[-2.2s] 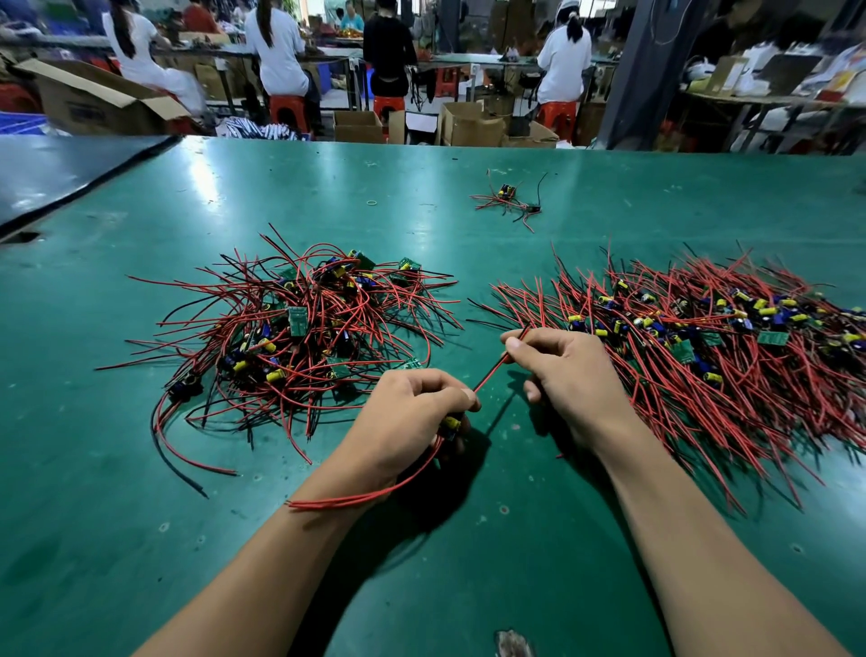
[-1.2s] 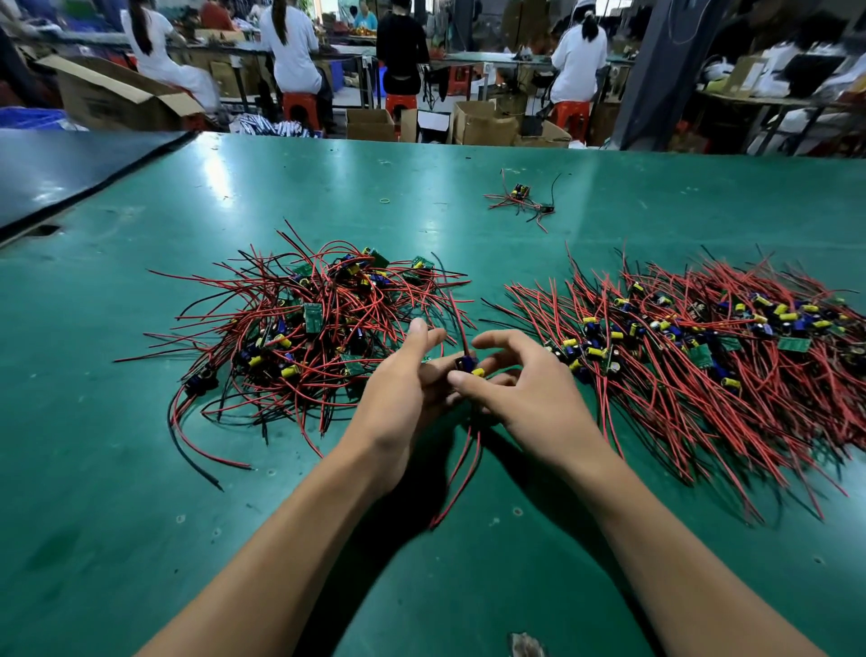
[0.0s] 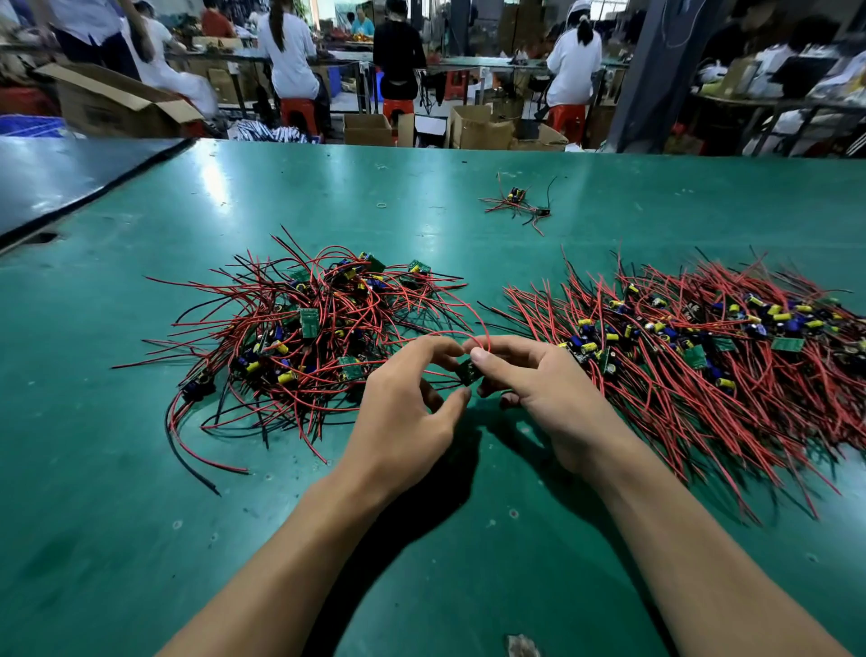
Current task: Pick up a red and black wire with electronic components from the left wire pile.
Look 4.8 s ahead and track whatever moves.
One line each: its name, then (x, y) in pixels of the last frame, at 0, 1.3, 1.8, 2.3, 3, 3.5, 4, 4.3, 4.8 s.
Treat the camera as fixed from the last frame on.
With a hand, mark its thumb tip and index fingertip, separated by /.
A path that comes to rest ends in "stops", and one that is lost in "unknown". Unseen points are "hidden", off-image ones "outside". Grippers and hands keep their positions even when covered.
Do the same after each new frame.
red and black wire with small circuit board: (467, 368) (467, 426) (459, 416) (460, 430) (454, 447) (458, 384) (447, 341) (459, 338) (459, 346)
left hand: (467, 390)/(465, 352) (484, 398)/(490, 404) (477, 390)/(483, 395) (487, 406)/(485, 414) (488, 426)/(489, 432) (455, 360)/(460, 357) (433, 335)/(426, 325) (452, 350)/(441, 334) (454, 355)/(440, 344)
right hand: (470, 354)/(463, 359) (469, 353)/(494, 381) (474, 359)/(478, 366) (524, 318)/(522, 320) (518, 332)/(523, 338) (496, 347)/(493, 351) (455, 330)/(456, 371) (473, 326)/(473, 361) (472, 339)/(468, 361)

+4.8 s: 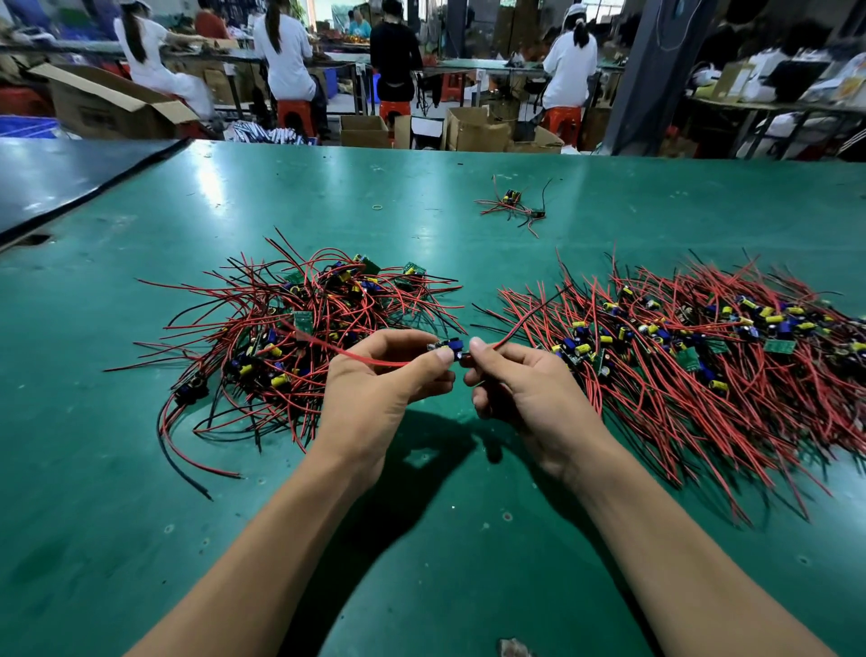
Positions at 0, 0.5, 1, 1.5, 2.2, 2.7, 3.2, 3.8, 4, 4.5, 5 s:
red and black wire with small circuit board: (453, 350) (481, 346) (481, 405) (461, 430) (467, 440) (459, 435) (463, 438) (471, 404) (470, 390) (483, 364) (540, 360)
left hand: (449, 359)/(435, 347) (456, 382)/(467, 353) (478, 388)/(489, 389) (480, 398)/(488, 407) (486, 407)/(493, 420) (482, 399)/(489, 414) (488, 403)/(493, 420) (452, 348)/(482, 376) (418, 328)/(472, 358) (429, 337)/(462, 367) (408, 362)/(424, 364)
right hand: (467, 342)/(463, 364) (491, 330)/(493, 354) (479, 348)/(468, 352) (476, 381)/(474, 370) (492, 331)/(494, 348) (496, 346)/(504, 345) (520, 323)/(526, 315) (542, 305)/(512, 326) (531, 304)/(506, 327) (487, 361)/(500, 353) (500, 354)/(503, 350)

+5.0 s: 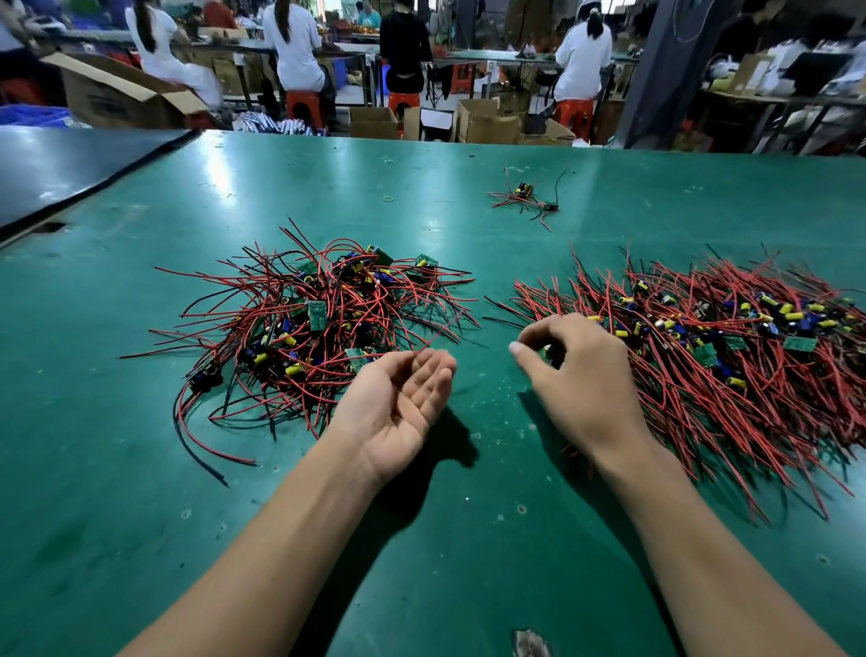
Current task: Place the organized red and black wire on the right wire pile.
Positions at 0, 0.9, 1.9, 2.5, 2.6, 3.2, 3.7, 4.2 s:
red and black wire with small circuit board: (357, 359) (513, 319) (491, 381) (481, 401) (473, 419) (474, 433) (472, 448) (459, 425)
left hand: (422, 353)/(438, 355) (490, 367)/(507, 383) (501, 407)/(488, 371) (491, 405)/(488, 394) (487, 391)/(486, 395) (498, 408)/(495, 410) (505, 427)/(503, 432) (487, 395)/(490, 410)
right hand: (514, 346)/(518, 342) (515, 310)/(493, 325) (496, 332)/(488, 359) (484, 351)/(485, 377) (481, 364)/(483, 377) (496, 324)/(503, 358) (537, 309)/(548, 343) (472, 363)/(470, 374)

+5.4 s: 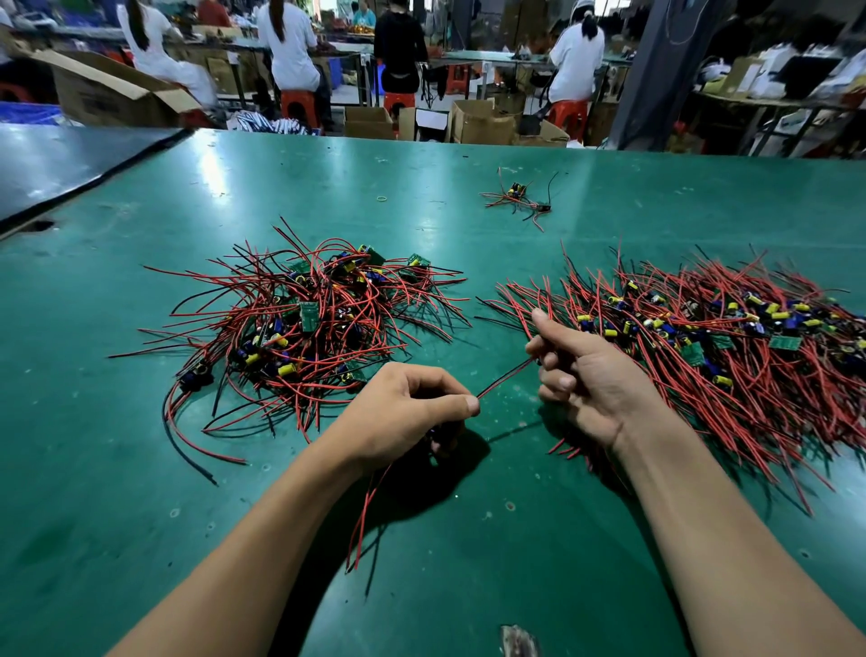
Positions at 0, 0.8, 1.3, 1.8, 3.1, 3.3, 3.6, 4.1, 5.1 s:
red and black wire with small circuit board: (444, 435) (442, 439) (446, 367) (454, 337) (474, 425) (465, 419) (470, 416) (471, 423) (461, 431)
left hand: (471, 406)/(467, 418) (479, 417)/(476, 425) (443, 350)/(449, 338) (448, 343)/(454, 321) (485, 393)/(488, 396) (484, 388)/(487, 394) (487, 384)/(483, 395) (486, 396)/(492, 396) (485, 403)/(488, 409)
right hand: (529, 314)/(537, 347) (532, 305)/(543, 346) (464, 375)/(476, 385) (456, 352)/(483, 377) (472, 348)/(457, 365) (472, 352)/(465, 354) (491, 327)/(490, 331) (502, 316)/(494, 336) (509, 322)/(508, 323)

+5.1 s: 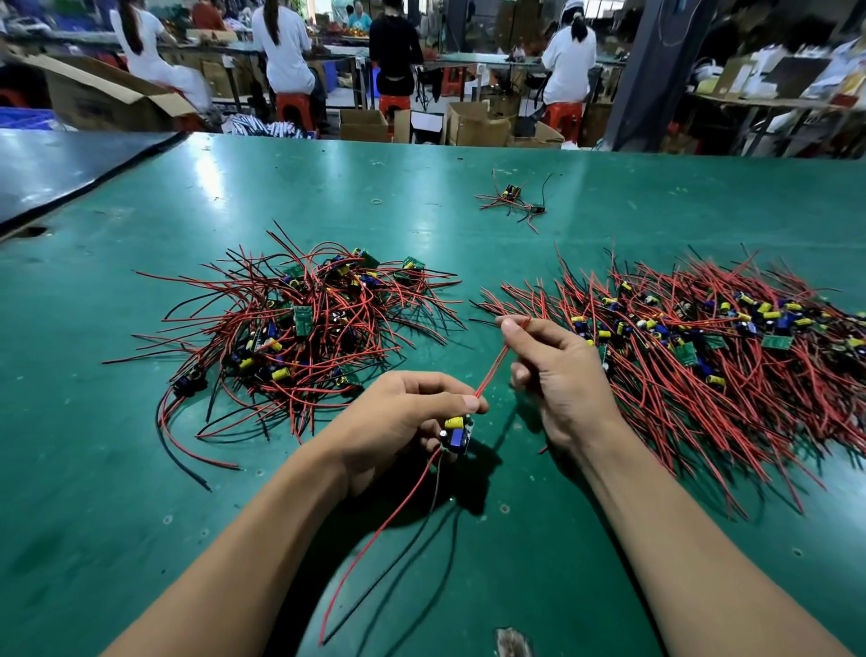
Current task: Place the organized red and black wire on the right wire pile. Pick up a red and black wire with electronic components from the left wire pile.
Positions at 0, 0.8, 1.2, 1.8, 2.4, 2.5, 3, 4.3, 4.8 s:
red and black wire with small circuit board: (456, 433) (459, 403) (470, 366) (481, 349) (531, 353) hidden hidden hidden hidden
red and black wire with small circuit board: hidden hidden hidden hidden hidden (367, 364) (437, 362) (491, 370) (470, 353)
left hand: (479, 405)/(482, 410) (450, 365)/(461, 375) (431, 335)/(453, 341) (440, 355)/(451, 351) (373, 369)/(373, 349) (376, 357)/(380, 345) (435, 346)/(444, 340) (497, 408)/(476, 373) (473, 365)/(459, 358)
right hand: (503, 323)/(502, 324) (517, 304)/(504, 329) (458, 369)/(467, 329) (480, 347)/(485, 339) (497, 343)/(496, 338) (477, 364)/(477, 359) (439, 394)/(426, 371) (568, 282)/(558, 287) (532, 294)/(515, 304)

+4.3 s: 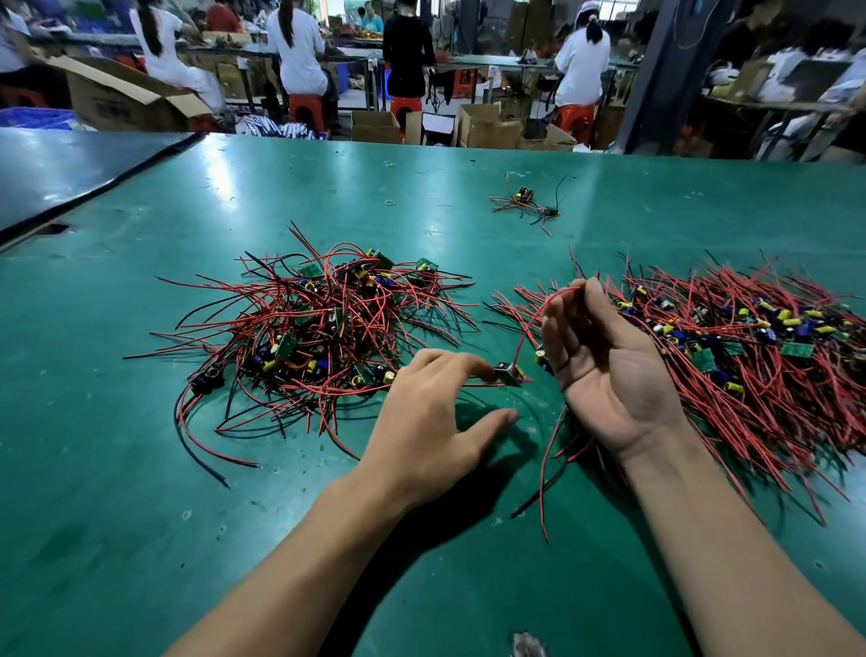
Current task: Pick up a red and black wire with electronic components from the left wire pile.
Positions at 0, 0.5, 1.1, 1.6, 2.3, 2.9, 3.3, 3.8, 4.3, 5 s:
red and black wire with small circuit board: (507, 373) (487, 356) (475, 376) (485, 351) (480, 392) (471, 419) (460, 421) (459, 430) (460, 423) (459, 435)
left hand: (513, 411)/(492, 375) (490, 367)/(476, 360) (486, 384)/(459, 388) (499, 365)/(458, 380) (482, 356)/(484, 365) (492, 395)/(494, 403) (485, 381)/(495, 396) (486, 388)/(493, 405) (482, 394)/(488, 402) (491, 395)/(497, 403)
right hand: (587, 286)/(578, 290) (550, 297)/(533, 307) (480, 358)/(479, 346) (498, 335)/(503, 324) (482, 352)/(477, 347) (510, 331)/(514, 334) (491, 353)/(490, 344) (519, 326)/(519, 333) (486, 350)/(487, 353) (535, 316)/(544, 326)

